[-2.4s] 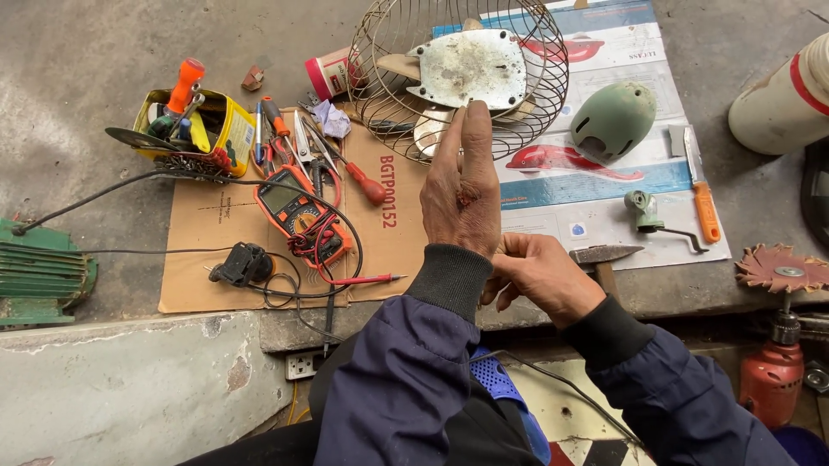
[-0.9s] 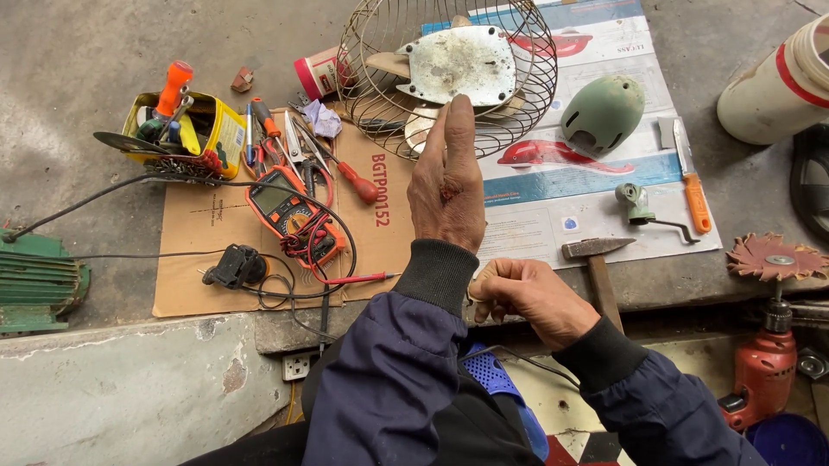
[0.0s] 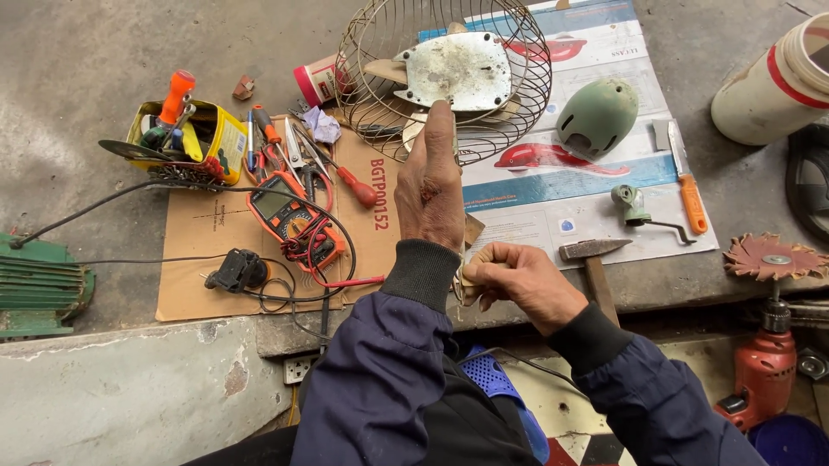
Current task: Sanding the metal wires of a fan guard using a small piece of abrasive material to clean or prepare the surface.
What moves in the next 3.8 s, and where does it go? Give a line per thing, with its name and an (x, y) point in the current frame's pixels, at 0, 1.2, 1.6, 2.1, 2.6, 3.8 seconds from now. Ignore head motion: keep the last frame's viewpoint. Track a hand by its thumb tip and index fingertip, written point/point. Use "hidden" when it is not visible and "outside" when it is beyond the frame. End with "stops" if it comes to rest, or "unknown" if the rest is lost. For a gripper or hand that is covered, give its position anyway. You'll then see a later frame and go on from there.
small piece of sandpaper: (471, 280) (490, 312) (482, 282) (476, 285) (475, 274) (482, 268)
fan motor part with thin lead wires: (457, 252) (455, 255) (453, 206) (452, 210) (452, 212) (457, 207)
left hand: (439, 100)/(439, 112) (432, 95)/(430, 105) (417, 102)/(420, 118) (413, 114)/(428, 103) (423, 105)/(416, 111) (424, 113)/(418, 111)
right hand: (470, 271)/(473, 276) (471, 297)/(474, 301) (485, 277)/(487, 282) (474, 292)/(482, 302) (471, 275)/(476, 288) (489, 264)/(491, 275)

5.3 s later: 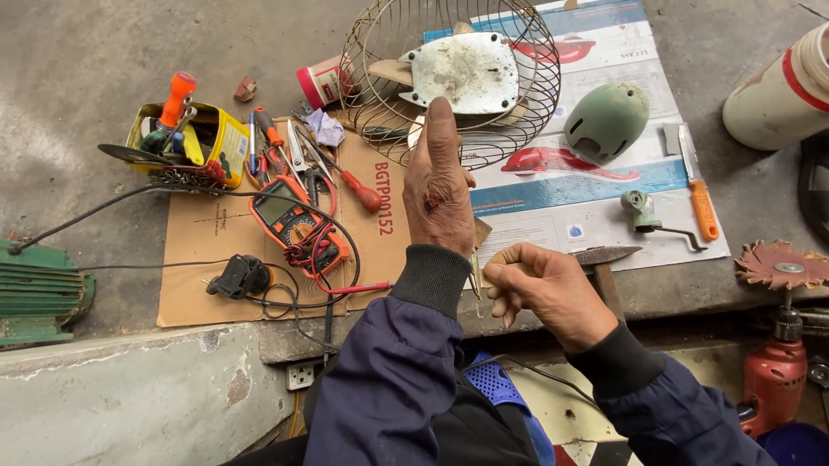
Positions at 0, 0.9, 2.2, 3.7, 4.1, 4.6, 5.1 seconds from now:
small piece of sandpaper: (490, 276) (487, 283) (484, 285) (477, 264) (480, 262) (514, 264) (488, 302)
fan motor part with thin lead wires: (471, 227) (473, 235) (468, 237) (468, 213) (469, 210) (462, 202) (462, 205)
left hand: (441, 112)/(430, 109) (447, 113)/(433, 107) (443, 112)/(428, 107) (438, 111)/(429, 114) (435, 114)/(429, 115) (412, 131)/(440, 132) (410, 137)/(437, 133)
right hand: (489, 270)/(491, 275) (486, 285)/(493, 294) (485, 290)/(489, 297) (480, 261)/(484, 270) (480, 261)/(482, 271) (505, 283)/(506, 260) (511, 292)/(473, 281)

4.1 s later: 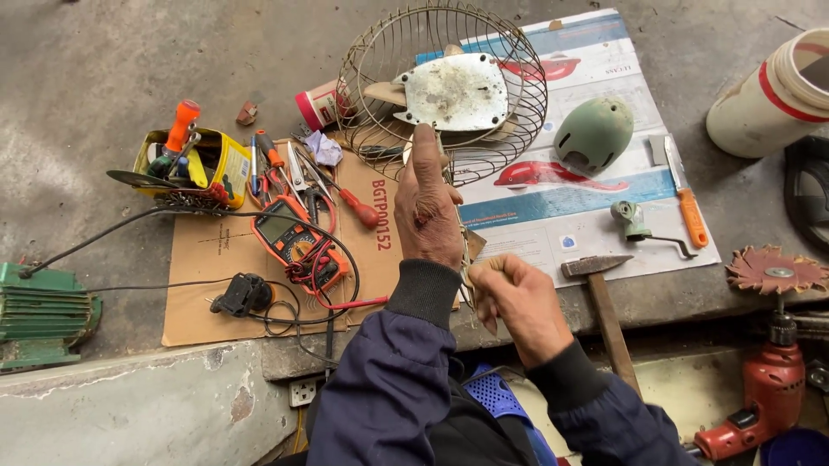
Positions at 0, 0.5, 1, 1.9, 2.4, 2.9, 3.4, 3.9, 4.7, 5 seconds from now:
small piece of sandpaper: (474, 273) (506, 274) (483, 312) (479, 288) (488, 288) (479, 288) (498, 293) (506, 290) (487, 286) (494, 284)
fan motor part with thin lead wires: (460, 223) (452, 216) (452, 218) (448, 220) (450, 221) (451, 219) (449, 223) (449, 227) (453, 244) (454, 244)
left hand: (421, 134)/(418, 134) (400, 150)/(430, 149) (398, 156)/(427, 150) (395, 158)/(427, 154) (399, 159)/(428, 152) (403, 158)/(424, 144) (399, 160)/(421, 142) (403, 157)/(423, 141) stops
right hand: (474, 272)/(477, 282) (498, 292)/(498, 269) (504, 301)/(469, 292) (482, 299)/(474, 281) (500, 276)/(502, 272) (494, 290)/(493, 269) (499, 313)/(503, 304) (501, 308)/(507, 290) (510, 282)/(491, 271) (495, 289)/(495, 247)

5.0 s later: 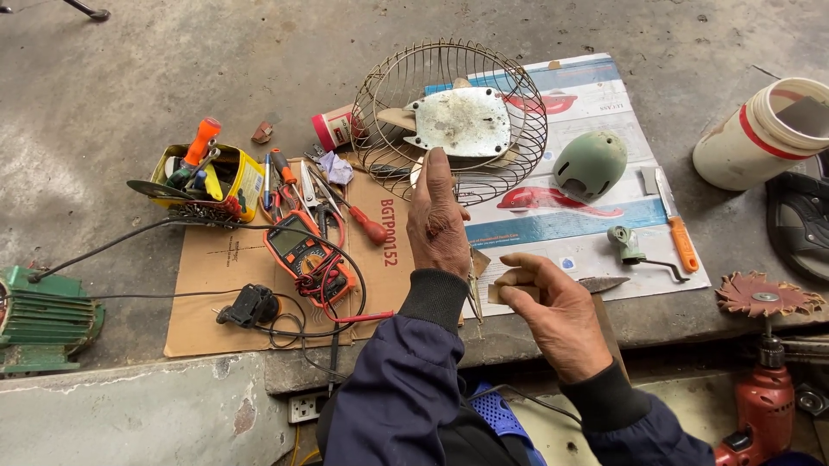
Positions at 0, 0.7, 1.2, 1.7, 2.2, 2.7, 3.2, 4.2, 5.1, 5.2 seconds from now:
small piece of sandpaper: (503, 294) (489, 299) (514, 310) (508, 305) (505, 292) (516, 296) (506, 299) (510, 305) (504, 311) (501, 314)
fan motor part with thin lead wires: (469, 252) (470, 252) (473, 254) (473, 255) (473, 256) (474, 261) (474, 262) (478, 276) hidden hidden
left hand: (435, 166)/(438, 154) (437, 164)/(442, 153) (445, 164)/(446, 153) (446, 152)/(434, 149) (442, 158)/(432, 158) (448, 151)/(437, 148) (449, 149)/(439, 146) (451, 158)/(444, 146) (434, 162)/(430, 152) (434, 163)/(430, 153)
right hand: (504, 298)/(504, 259) (486, 298)/(492, 280) (493, 308)/(493, 307) (482, 302)/(488, 308) (484, 296)/(487, 308) (492, 298)/(499, 307) (479, 301)/(486, 312) (485, 308)/(495, 316) (482, 313)/(479, 307) (478, 315)/(474, 313)

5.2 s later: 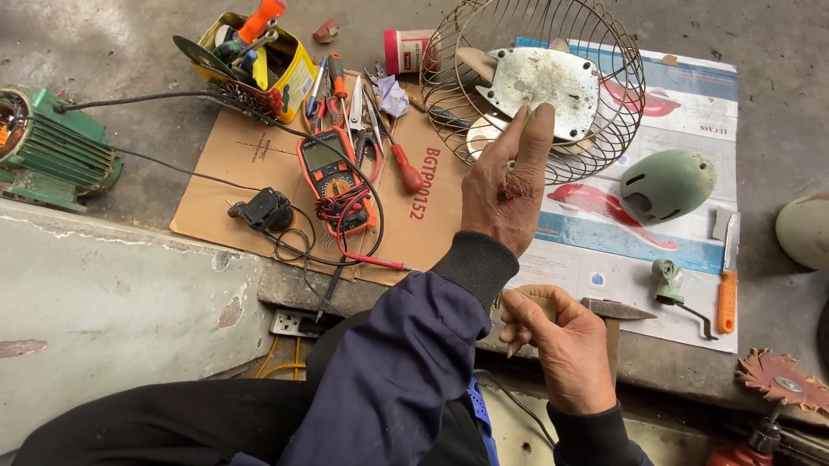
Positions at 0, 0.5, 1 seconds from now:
small piece of sandpaper: (539, 308) (535, 294) (530, 283)
left hand: (547, 123)/(528, 112) (542, 121)/(529, 106) (544, 104)/(524, 100)
right hand: (515, 300)/(509, 297) (507, 295)/(514, 302) (502, 287)/(512, 297)

